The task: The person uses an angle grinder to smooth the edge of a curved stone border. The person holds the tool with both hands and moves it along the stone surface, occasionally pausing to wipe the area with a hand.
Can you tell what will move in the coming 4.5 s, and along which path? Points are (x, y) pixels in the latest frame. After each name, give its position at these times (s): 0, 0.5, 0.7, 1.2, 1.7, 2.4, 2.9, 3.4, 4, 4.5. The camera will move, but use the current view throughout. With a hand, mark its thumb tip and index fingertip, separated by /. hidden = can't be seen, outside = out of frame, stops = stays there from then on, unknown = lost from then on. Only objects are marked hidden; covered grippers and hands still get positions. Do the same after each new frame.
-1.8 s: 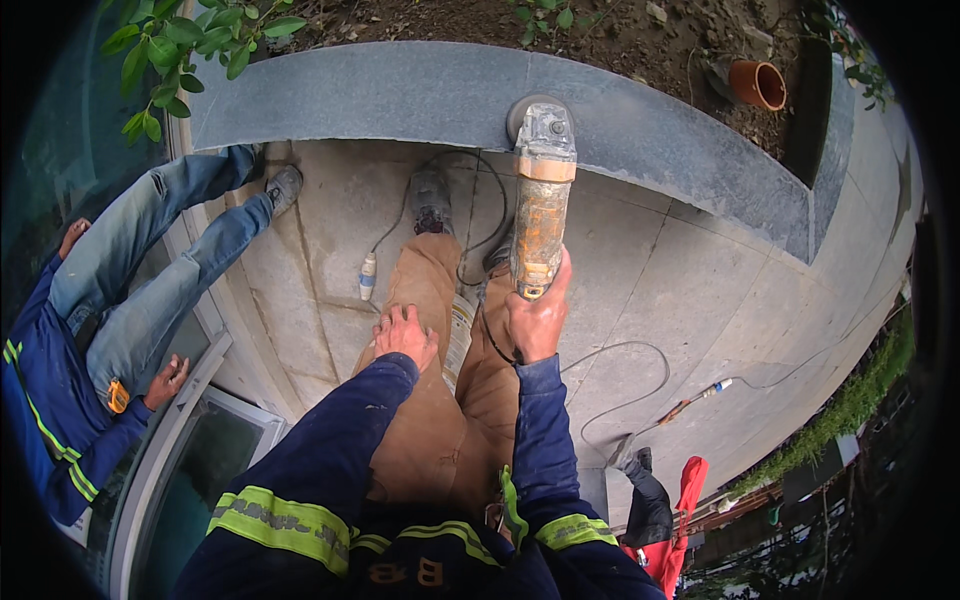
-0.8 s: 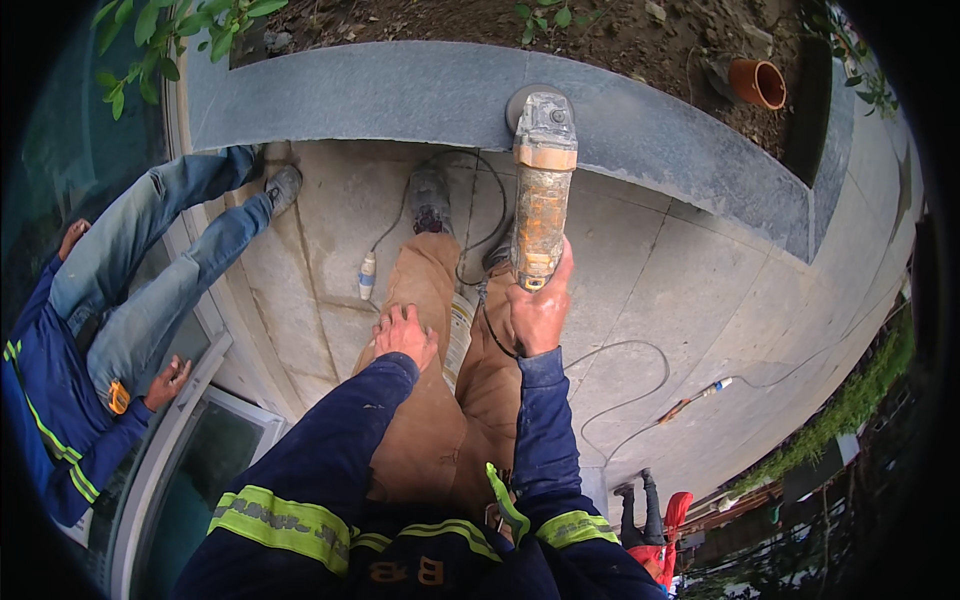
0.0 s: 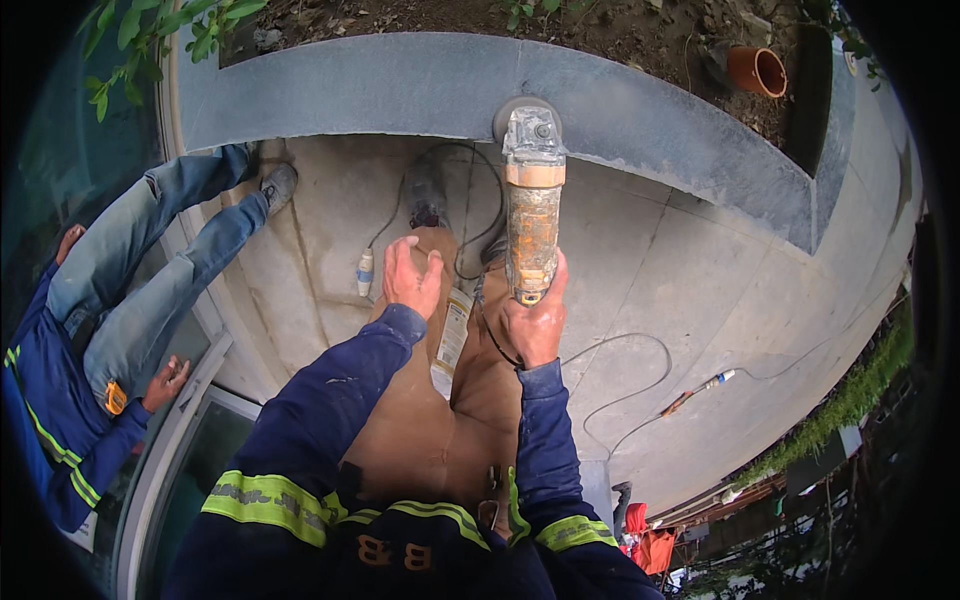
orange angle grinder: (534, 199) (521, 184) (524, 197) (530, 185) (533, 173) (542, 181) (540, 180) (544, 182) (533, 178) (528, 178)
left hand: (436, 257)/(411, 237) (561, 201)/(505, 190) (557, 215)/(504, 198) (561, 201)/(511, 183) (567, 190)/(513, 171) (575, 199)/(523, 177) (570, 196)/(520, 173) (572, 201)/(523, 176) (561, 198)/(511, 175) (558, 197)/(508, 175)
right hand: (516, 298)/(558, 248) (501, 276)/(552, 239) (504, 289)/(553, 250) (512, 279)/(560, 239) (514, 273)/(564, 230) (520, 279)/(571, 238) (514, 271)/(565, 234) (519, 277)/(567, 236) (512, 281)/(557, 235) (509, 282)/(556, 235)

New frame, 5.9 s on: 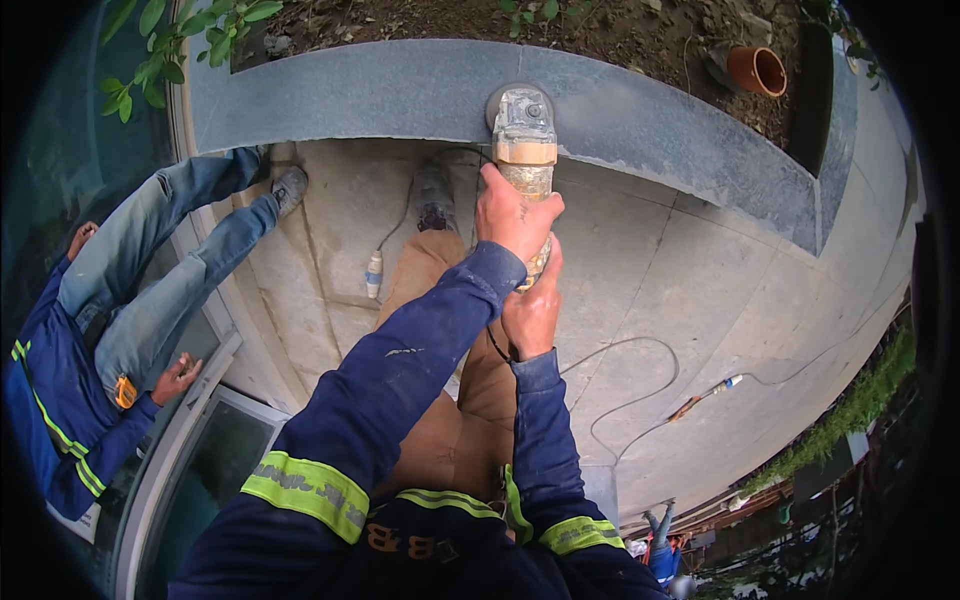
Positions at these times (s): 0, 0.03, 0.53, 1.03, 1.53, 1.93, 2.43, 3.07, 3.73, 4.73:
orange angle grinder: (525, 180) (524, 182) (537, 170) (545, 169) (558, 171) (561, 183) (560, 185) (565, 191) (572, 178) (561, 186)
left hand: (555, 197)/(507, 177) (553, 198)/(506, 179) (564, 190)/(515, 167) (572, 189)/(523, 165) (583, 192)/(534, 167) (585, 203)/(537, 178) (586, 205)/(537, 180) (590, 209)/(543, 183) (596, 199)/(549, 173) (589, 207)/(541, 184)
right hand: (510, 283)/(556, 236) (510, 284)/(555, 236) (516, 272)/(564, 226) (520, 264)/(570, 224) (521, 262)/(577, 230) (523, 272)/(580, 242) (525, 275)/(579, 244) (529, 276)/(583, 247) (539, 269)/(591, 237) (530, 274)/(583, 242)

